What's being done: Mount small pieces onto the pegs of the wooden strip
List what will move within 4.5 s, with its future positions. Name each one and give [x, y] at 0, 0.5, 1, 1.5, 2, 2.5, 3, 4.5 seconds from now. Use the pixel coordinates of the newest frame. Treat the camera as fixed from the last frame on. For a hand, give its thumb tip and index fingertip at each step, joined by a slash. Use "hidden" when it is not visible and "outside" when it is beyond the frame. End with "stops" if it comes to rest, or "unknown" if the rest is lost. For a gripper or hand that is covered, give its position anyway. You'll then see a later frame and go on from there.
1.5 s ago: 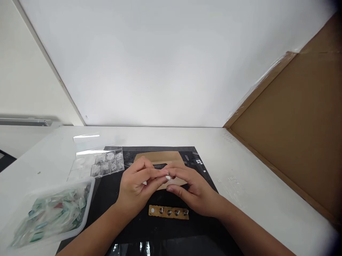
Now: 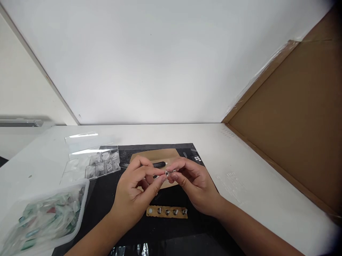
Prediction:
small shiny black-and-white piece: [167, 174] [167, 176] [165, 183] [166, 179] [166, 175] [165, 176] [164, 177] [164, 182]
left hand: [162, 177]/[166, 174] [160, 179]/[163, 178] [157, 183]/[161, 184] [158, 180]/[164, 175] [161, 179]/[168, 173] [161, 177]/[166, 176] [161, 179]/[163, 181] [162, 184]/[162, 188]
right hand: [171, 173]/[166, 171] [168, 176]/[163, 173] [168, 185]/[163, 182] [170, 180]/[167, 181] [170, 178]/[169, 178] [170, 176]/[170, 178] [169, 176]/[172, 182] [169, 178]/[176, 190]

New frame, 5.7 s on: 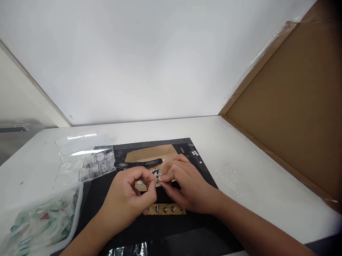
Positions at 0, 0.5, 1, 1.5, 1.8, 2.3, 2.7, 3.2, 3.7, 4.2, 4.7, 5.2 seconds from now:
small shiny black-and-white piece: [158, 181] [161, 179] [163, 186] [162, 181] [162, 180] [162, 176] [161, 177] [159, 173] [160, 172] [161, 176] [160, 181] [161, 181]
left hand: [158, 186]/[156, 186] [160, 180]/[162, 183] [162, 187]/[162, 192] [162, 183]/[160, 185] [161, 183]/[160, 185] [160, 180]/[161, 180] [159, 181]/[161, 183] [156, 178]/[160, 182] [156, 179]/[162, 173] [154, 178]/[162, 175] [154, 183]/[160, 180] [153, 182]/[163, 180]
right hand: [163, 180]/[166, 184] [167, 177]/[167, 181] [168, 181]/[169, 189] [170, 174]/[168, 183] [170, 174]/[167, 183] [170, 171]/[167, 178] [170, 172]/[166, 181] [167, 171]/[165, 177] [164, 174]/[163, 177] [165, 179]/[162, 181] [162, 185]/[163, 186] [163, 183]/[164, 184]

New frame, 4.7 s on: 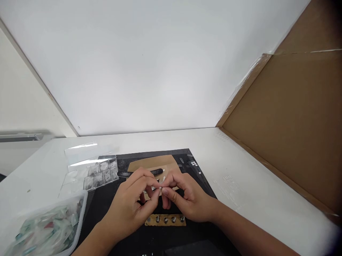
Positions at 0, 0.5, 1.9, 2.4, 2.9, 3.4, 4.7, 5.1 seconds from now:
small shiny black-and-white piece: [161, 188] [162, 188] [166, 167] [164, 170] [161, 178] [160, 182] [157, 186] [157, 186]
left hand: [155, 191]/[161, 187] [154, 190]/[164, 188] [159, 198]/[159, 199] [158, 194]/[159, 197] [155, 183]/[161, 180] [156, 184]/[160, 183] [154, 189]/[155, 191] [155, 188]/[156, 191]
right hand: [163, 192]/[164, 194] [164, 190]/[165, 192] [170, 168]/[169, 169] [168, 170]/[167, 172] [165, 179]/[163, 179] [164, 185]/[162, 182] [161, 185]/[162, 186] [161, 186]/[162, 186]

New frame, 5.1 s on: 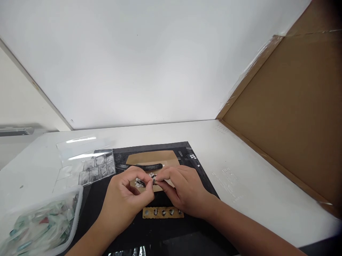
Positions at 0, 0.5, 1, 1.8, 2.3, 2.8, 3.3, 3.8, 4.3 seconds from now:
left hand: [152, 183]/[153, 186] [156, 181]/[158, 184] [156, 184]/[159, 185] [154, 181]/[158, 183] [152, 184]/[155, 183] [152, 184]/[158, 182] [152, 178]/[159, 173] [152, 179]/[158, 175] [153, 181]/[158, 179]
right hand: [158, 181]/[159, 180] [161, 180]/[161, 180] [166, 179]/[164, 186] [165, 178]/[160, 182] [160, 185]/[158, 179] [161, 182]/[156, 183] [160, 176]/[157, 174] [162, 176]/[159, 177] [161, 176]/[163, 184]

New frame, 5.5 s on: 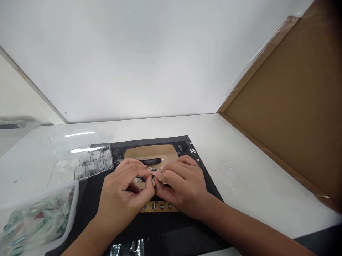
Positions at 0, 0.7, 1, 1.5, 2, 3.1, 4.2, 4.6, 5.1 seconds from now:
small shiny black-and-white piece: [153, 179] [157, 176] [158, 181] [159, 184] [159, 179] [159, 186] [156, 173] stops
left hand: [151, 177]/[154, 178] [153, 179]/[158, 179] [155, 181]/[159, 183] [153, 183]/[159, 185] [154, 185]/[158, 191] [156, 187]/[160, 187] [151, 176]/[157, 171] [152, 176]/[159, 171] [151, 177]/[157, 174]
right hand: [158, 174]/[162, 183] [160, 176]/[162, 180] [164, 177]/[160, 183] [168, 179]/[160, 187] [165, 176]/[161, 182] [164, 180]/[165, 187] [161, 174]/[157, 173] [162, 171]/[160, 173] [160, 172]/[161, 174]

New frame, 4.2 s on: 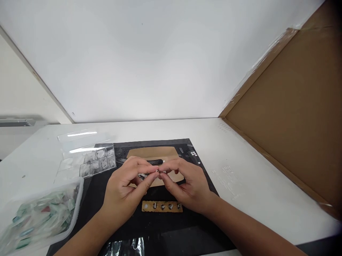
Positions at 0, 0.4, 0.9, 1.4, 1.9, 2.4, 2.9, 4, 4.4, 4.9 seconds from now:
small shiny black-and-white piece: [159, 172] [159, 173] [159, 172] [158, 175] [158, 175] [158, 176] [159, 173] [162, 179] [162, 176] [161, 174]
left hand: [153, 175]/[160, 170] [154, 175]/[161, 170] [154, 176]/[159, 173] [154, 178]/[158, 177] [154, 179]/[158, 179] [155, 177]/[158, 177] [155, 178]/[161, 174] [156, 183]/[161, 182] [157, 180]/[161, 175] [157, 177]/[161, 174]
right hand: [163, 174]/[160, 172] [164, 171]/[162, 173] [163, 171]/[163, 173] [164, 172]/[164, 177] [164, 174]/[163, 176] [161, 176]/[162, 177] [163, 177]/[161, 174] [168, 174]/[165, 181] [168, 172]/[164, 178] [166, 173]/[165, 178]

